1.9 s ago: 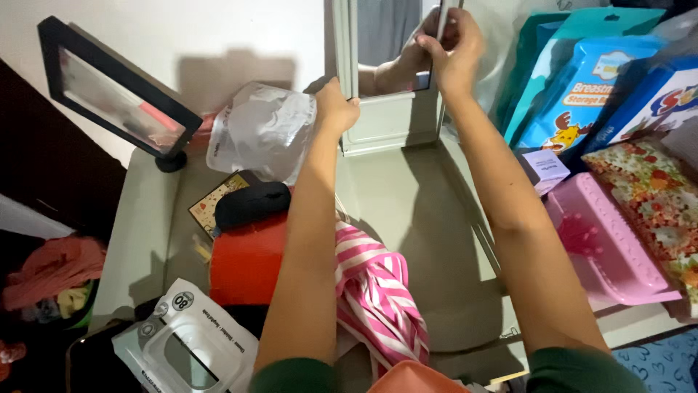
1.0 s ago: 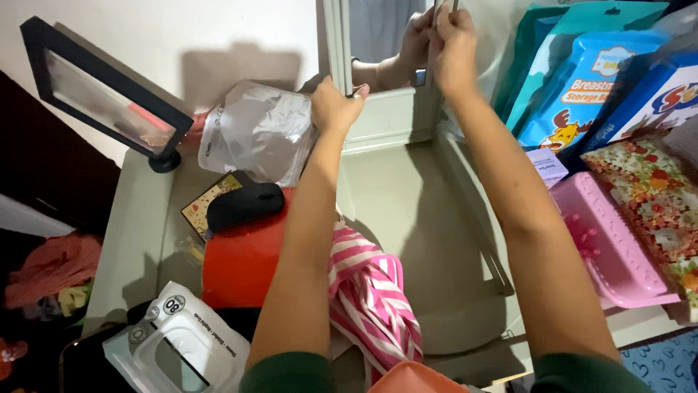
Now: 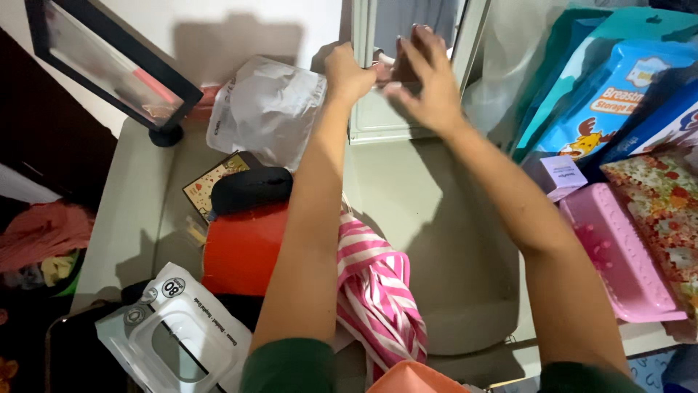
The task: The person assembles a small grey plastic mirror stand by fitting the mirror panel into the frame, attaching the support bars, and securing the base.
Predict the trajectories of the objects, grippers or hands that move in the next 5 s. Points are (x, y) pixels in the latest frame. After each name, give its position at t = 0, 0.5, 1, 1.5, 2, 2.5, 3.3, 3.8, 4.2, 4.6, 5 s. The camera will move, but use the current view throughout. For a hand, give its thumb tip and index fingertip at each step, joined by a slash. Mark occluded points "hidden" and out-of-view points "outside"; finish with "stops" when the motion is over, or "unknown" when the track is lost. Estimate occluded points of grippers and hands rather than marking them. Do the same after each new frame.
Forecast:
grey hinged plastic lid: (412, 60) (414, 75) (410, 64) (409, 59) (407, 64) (418, 34) (425, 26) (427, 32) (421, 31) (425, 34) (438, 41)
rectangular mirror panel: (414, 31) (416, 47) (415, 34) (414, 29) (411, 36) (422, 13) (427, 5) (433, 14) (426, 15) (434, 21) outside
thin grey rectangular frame: (414, 36) (416, 52) (413, 39) (412, 33) (409, 41) (423, 15) (426, 7) (432, 15) (427, 15) (427, 22) (437, 29)
left hand: (380, 66)/(368, 53) (386, 70)/(376, 60) (381, 79)/(374, 50) (379, 76)/(360, 52) (377, 70)/(360, 51) (382, 82)/(363, 61) (382, 81)/(369, 59) (385, 81)/(368, 59) (385, 86)/(368, 65) (383, 88)/(367, 69) (385, 96)/(371, 75)
right hand: (392, 93)/(404, 42) (378, 89)/(400, 35) (383, 94)/(399, 34) (463, 72)/(430, 59) (451, 59)/(431, 44) outside outside outside outside outside (421, 22)/outside

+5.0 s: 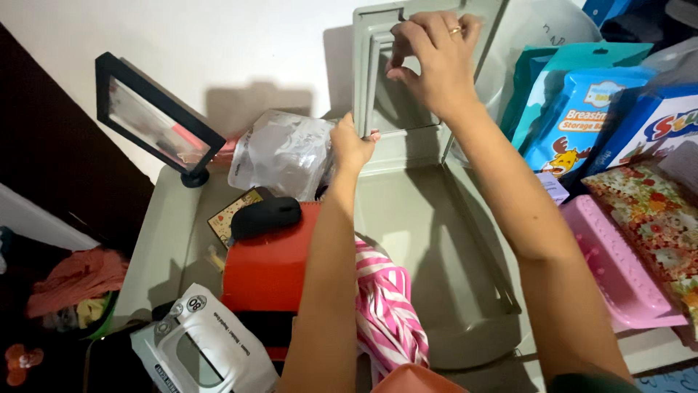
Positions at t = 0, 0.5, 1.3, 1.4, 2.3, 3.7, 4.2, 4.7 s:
grey hinged plastic lid: (417, 87) (427, 85) (415, 85) (415, 83) (413, 80) (411, 80) (403, 93) (396, 99)
rectangular mirror panel: (420, 52) (441, 66) (417, 75) (419, 74) (417, 75) (412, 76) (405, 77) (400, 80)
thin grey rectangular frame: (414, 79) (425, 82) (417, 76) (419, 75) (417, 75) (412, 76) (405, 80) (400, 83)
left hand: (377, 135)/(363, 119) (379, 137)/(367, 118) (380, 130)/(364, 114) (381, 130)/(365, 111) (379, 115)/(373, 106) (378, 29)/(372, 27) (367, 137)/(361, 125) (367, 131)/(358, 121)
right hand: (394, 75)/(398, 34) (412, 70)/(457, 36) (440, 121)/(454, 127) (428, 136)/(418, 142) (470, 96)/(502, 104) (468, 16)/(476, 12) unknown

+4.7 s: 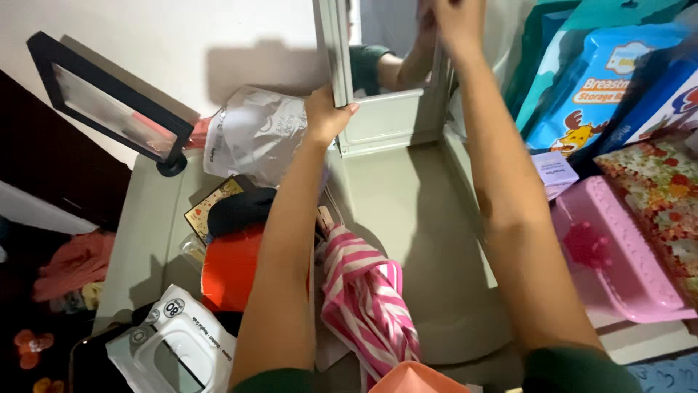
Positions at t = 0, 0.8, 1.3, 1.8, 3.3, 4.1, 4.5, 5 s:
grey hinged plastic lid: (387, 66) (386, 62) (384, 61) (382, 69) (393, 76) (387, 60) (398, 47) (401, 52)
rectangular mirror panel: (390, 44) (388, 38) (386, 38) (386, 45) (395, 51) (392, 38) (401, 35) (404, 39)
thin grey rectangular frame: (390, 47) (387, 43) (385, 42) (385, 49) (395, 56) (392, 41) (401, 36) (404, 41)
left hand: (357, 105)/(346, 93) (358, 96)/(348, 83) (355, 93)/(345, 80) (351, 101)/(340, 88) (360, 90)/(354, 85) (361, 84)/(360, 87) (359, 40)/(359, 48) (372, 27)/(363, 12)
right hand: (424, 6)/outside (433, 77)/(439, 67) (427, 83)/(431, 74) (425, 86)/(437, 78) (371, 94)/(393, 99) (441, 73)/(455, 67) (453, 73)/(448, 76) (411, 94)/(404, 104)

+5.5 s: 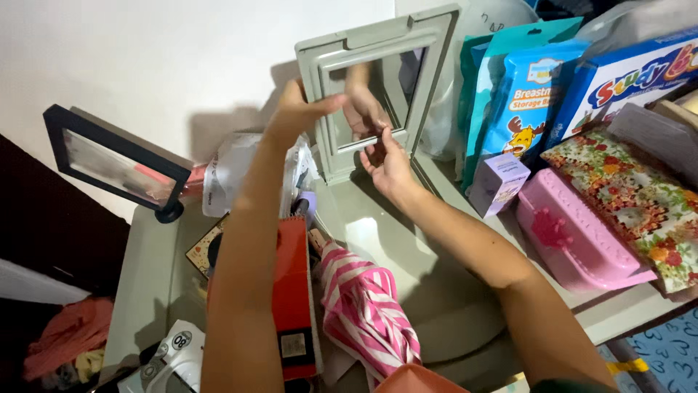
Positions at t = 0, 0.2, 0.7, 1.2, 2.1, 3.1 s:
grey hinged plastic lid: (373, 100) (374, 102) (379, 105) (382, 112) (373, 106) (355, 101)
rectangular mirror panel: (373, 96) (374, 97) (380, 101) (378, 112) (373, 102) (353, 89)
thin grey rectangular frame: (373, 97) (374, 98) (380, 102) (378, 112) (373, 102) (353, 91)
left hand: (339, 99)/(336, 82) (317, 72)/(321, 54) (320, 62)/(321, 49) (341, 95)/(333, 85) (332, 78)/(325, 68) (332, 146)/(320, 138)
right hand: (389, 127)/(381, 132) (392, 124)/(378, 136) (396, 125)/(379, 133) (410, 121)/(441, 125) (430, 50)/(432, 28) (389, 136)/(405, 78)

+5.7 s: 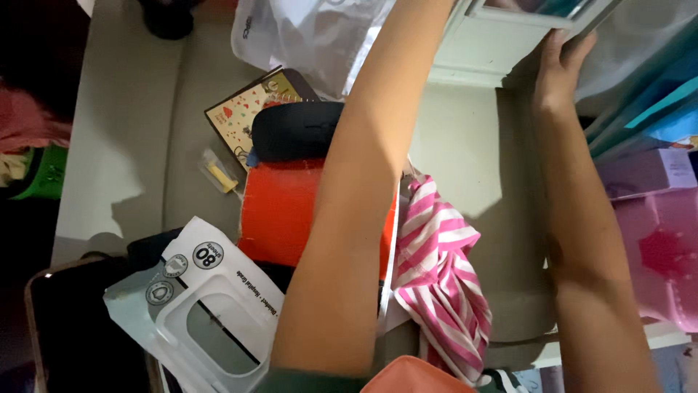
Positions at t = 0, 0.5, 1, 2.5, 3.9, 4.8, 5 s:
grey hinged plastic lid: (507, 35) (521, 28) hidden outside outside outside outside
rectangular mirror panel: hidden hidden hidden (569, 29) (473, 203) stops
thin grey rectangular frame: hidden hidden hidden outside (479, 172) outside outside
right hand: (559, 35)/(582, 17) (538, 53)/(583, 41) (607, 100)/(541, 87) (523, 93)/(522, 84) (540, 222)/(538, 231) (641, 67)/(647, 64) (605, 35)/(609, 30)

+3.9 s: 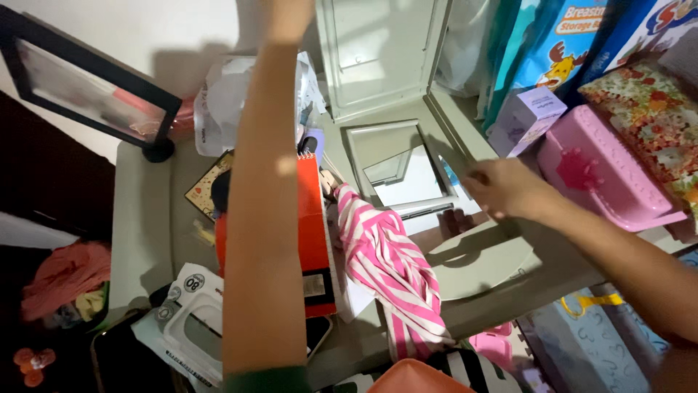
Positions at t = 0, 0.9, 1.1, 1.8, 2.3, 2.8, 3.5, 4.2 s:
grey hinged plastic lid: (382, 52) (380, 39) (382, 37) (376, 50) (377, 53) (373, 57) (378, 46) (403, 18)
thin grey rectangular frame: (397, 168) (421, 21) (395, 16) (383, 28) (380, 30) (376, 31) (393, 13) outside
left hand: outside outside/(317, 17) (317, 15)/(325, 39) (331, 69)/(333, 52) (338, 70)/(335, 55) (339, 61)/(327, 53) (348, 45)/outside outside
right hand: (459, 186)/(469, 195) (463, 52)/(468, 49) (439, 44)/(440, 40) (421, 39)/(424, 37) (422, 34)/(425, 35) (421, 33)/(429, 20) (440, 26)/(443, 17) outside

